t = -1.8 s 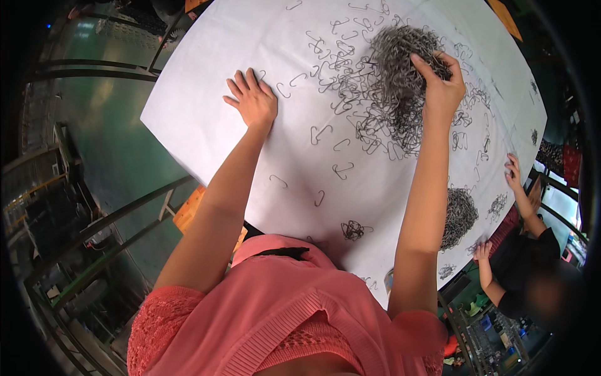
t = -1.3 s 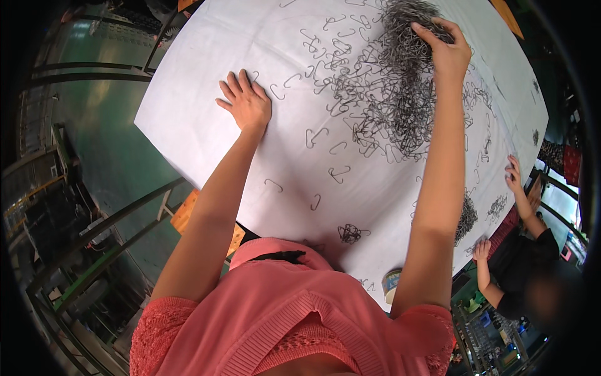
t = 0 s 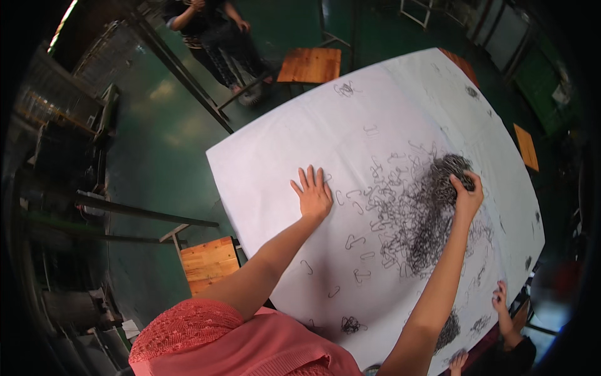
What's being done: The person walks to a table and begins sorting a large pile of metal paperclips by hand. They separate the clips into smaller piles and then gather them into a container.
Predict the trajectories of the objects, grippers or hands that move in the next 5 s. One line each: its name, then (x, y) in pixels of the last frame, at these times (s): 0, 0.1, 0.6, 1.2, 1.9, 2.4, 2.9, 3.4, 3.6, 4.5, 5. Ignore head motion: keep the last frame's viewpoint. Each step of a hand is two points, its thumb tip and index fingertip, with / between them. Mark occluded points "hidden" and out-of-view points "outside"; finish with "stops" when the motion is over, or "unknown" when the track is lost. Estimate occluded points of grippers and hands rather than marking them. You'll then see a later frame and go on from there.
tangled clump of metal clips: (451, 176) (445, 181) (460, 186) (458, 193) (458, 193) (458, 193) (458, 193) hidden hidden hidden hidden
single bent metal clip: hidden hidden hidden hidden hidden hidden hidden (377, 170) (373, 163) (348, 225) (327, 267)
single bent metal clip: hidden hidden hidden hidden hidden hidden hidden hidden (387, 324) (348, 332) (348, 335)
left hand: (325, 186)/(318, 170) (323, 186)/(315, 169) (367, 170)/(369, 162) (398, 156)/(395, 153) (314, 143)/(325, 140) (311, 153)/(325, 147) (318, 154)/(329, 150) (374, 171)/(374, 165) (370, 163)/(368, 157) (342, 277)/(344, 287) (327, 264)/(327, 269)
right hand: (450, 178)/(460, 173) (449, 181)/(461, 174) (454, 195)/(460, 188) (400, 237)/(404, 232) (364, 215)/(368, 212) (385, 188)/(386, 186) (395, 185)/(393, 183) (401, 244)/(409, 240) (384, 332)/(394, 331) (346, 333)/(348, 336) (348, 336)/(350, 339)

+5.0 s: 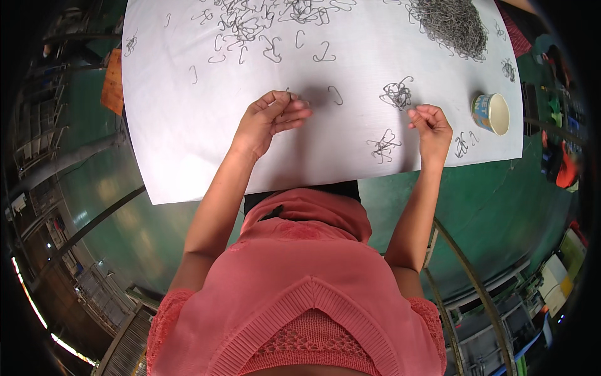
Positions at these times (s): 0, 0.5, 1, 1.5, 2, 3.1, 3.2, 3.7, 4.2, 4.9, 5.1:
single bent metal clip: (286, 119) (286, 119) (286, 119) (286, 119) (286, 119) (286, 119) (286, 119) (339, 140) (332, 140) stops
single bent metal clip: (290, 95) (224, 76) (222, 75) (225, 70) (226, 75) (276, 87) (283, 90) hidden hidden hidden hidden
single bent metal clip: (408, 110) (407, 106) (418, 100) (424, 106) (414, 105) hidden hidden hidden hidden hidden hidden
left hand: (284, 94)/(295, 97) (219, 81)/(227, 78) (216, 79)/(222, 76) (221, 75)/(228, 72) (222, 79)/(228, 76) (274, 93)/(278, 89) (282, 94)/(286, 91) (310, 122)/(315, 100) (260, 61)/(273, 39) (222, 32)/(215, 28) (230, 31)/(222, 28)
right hand: (410, 110)/(417, 110) (409, 106)/(417, 105) (423, 102)/(429, 102) (424, 109)/(430, 109) (416, 108)/(422, 108) (374, 40)/(375, 30) (346, 64)/(346, 54) (346, 144)/(347, 137) (335, 87)/(332, 79) (266, 49)/(255, 44) (273, 30)/(265, 20)

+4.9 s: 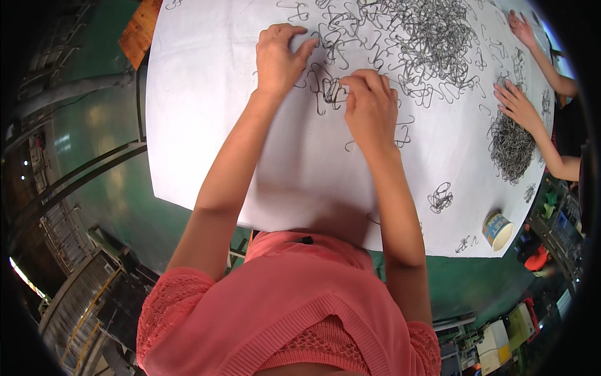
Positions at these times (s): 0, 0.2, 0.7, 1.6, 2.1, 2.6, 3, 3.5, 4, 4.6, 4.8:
small bent metal clip: (315, 38) (320, 36) (249, 46) (350, 175) (383, 188) (383, 188) (383, 188) (383, 188) (377, 182) (462, 236) (462, 233)
single bent metal clip: hidden hidden (302, 12) (374, 214) (371, 214) (371, 214) (371, 214) (405, 226) hidden hidden hidden
left hand: (311, 41)/(304, 31) (319, 43)/(311, 34) (246, 48)/(253, 38) (345, 178)/(351, 170) (381, 177)/(389, 167) (309, 135)/(317, 124) (333, 158)/(342, 150) (349, 170)/(360, 167) (344, 171)/(356, 168) (338, 160)/(350, 160) (340, 159)/(352, 157)
right hand: (354, 94)/(346, 83) (373, 78)/(372, 63) (311, 18)/(310, 16) (383, 222)/(388, 215) (434, 238)/(440, 233) (415, 222)/(420, 218) (373, 217)/(379, 218) (407, 225)/(413, 225) (382, 183)/(384, 182) (461, 237)/(461, 238) (463, 233)/(465, 234)

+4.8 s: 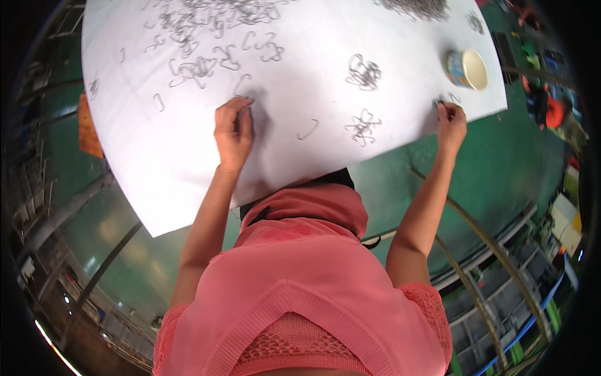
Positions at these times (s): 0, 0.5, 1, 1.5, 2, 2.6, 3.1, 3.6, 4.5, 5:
small curved metal clip: hidden hidden hidden hidden hidden hidden (211, 5) (368, 30) (399, 73) (399, 73)
left hand: (245, 112)/(249, 102) (217, 80)/(217, 65) (215, 31)/(225, 10) (185, 43)/(192, 29) (205, 32)/(219, 16) (170, 49)/(179, 37) (155, 68)/(160, 54) (150, 85)/(147, 74) (175, 75)/(180, 59) (181, 72)/(190, 55)
right hand: (441, 104)/(445, 104) (274, 76)/(272, 52) (237, 58)/(233, 44) (243, 28)/(239, 16) (245, 4)/outside outside (221, 3)/(220, 2) (375, 36)/(373, 40) (307, 68)/(305, 46) (213, 61)/(207, 49)

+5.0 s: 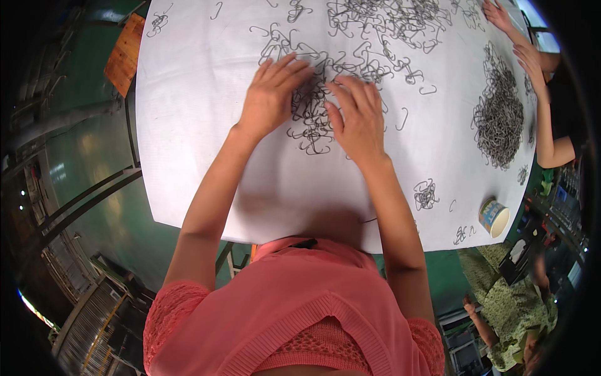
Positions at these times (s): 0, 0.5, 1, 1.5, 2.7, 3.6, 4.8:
left hand: (287, 85)/(308, 76) (283, 52)/(304, 36) (315, 25)/(330, 22) (323, 24)/(346, 17) (270, 12)/(280, 3) (346, 18)/(359, 8) outside
right hand: (330, 104)/(332, 87) (325, 70)/(327, 54) (391, 48)/(394, 42) (399, 45)/(406, 30) (377, 83)/(382, 75) (401, 89)/(411, 71) (403, 67)/(404, 52)

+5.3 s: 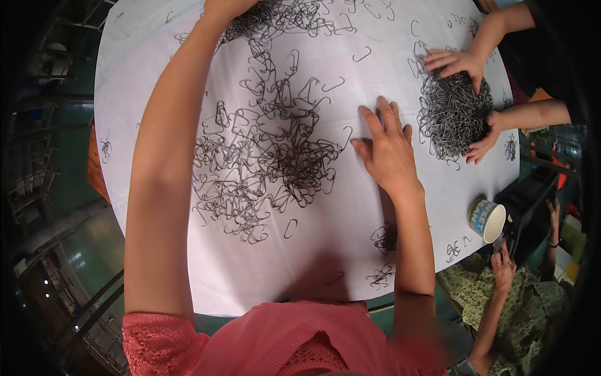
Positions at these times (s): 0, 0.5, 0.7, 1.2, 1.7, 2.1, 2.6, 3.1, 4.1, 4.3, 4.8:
tangled clump of metal clips: (246, 19) (215, 14) (214, 14) (209, 26) (162, 53) (125, 81) (88, 121) (133, 126) (153, 141) stops
left hand: outside outside outside outside outside outside (66, 91)/(59, 72) (121, 129)/(111, 119) (140, 167)/(124, 159) (136, 168)/(121, 159) (124, 177)/(117, 167)

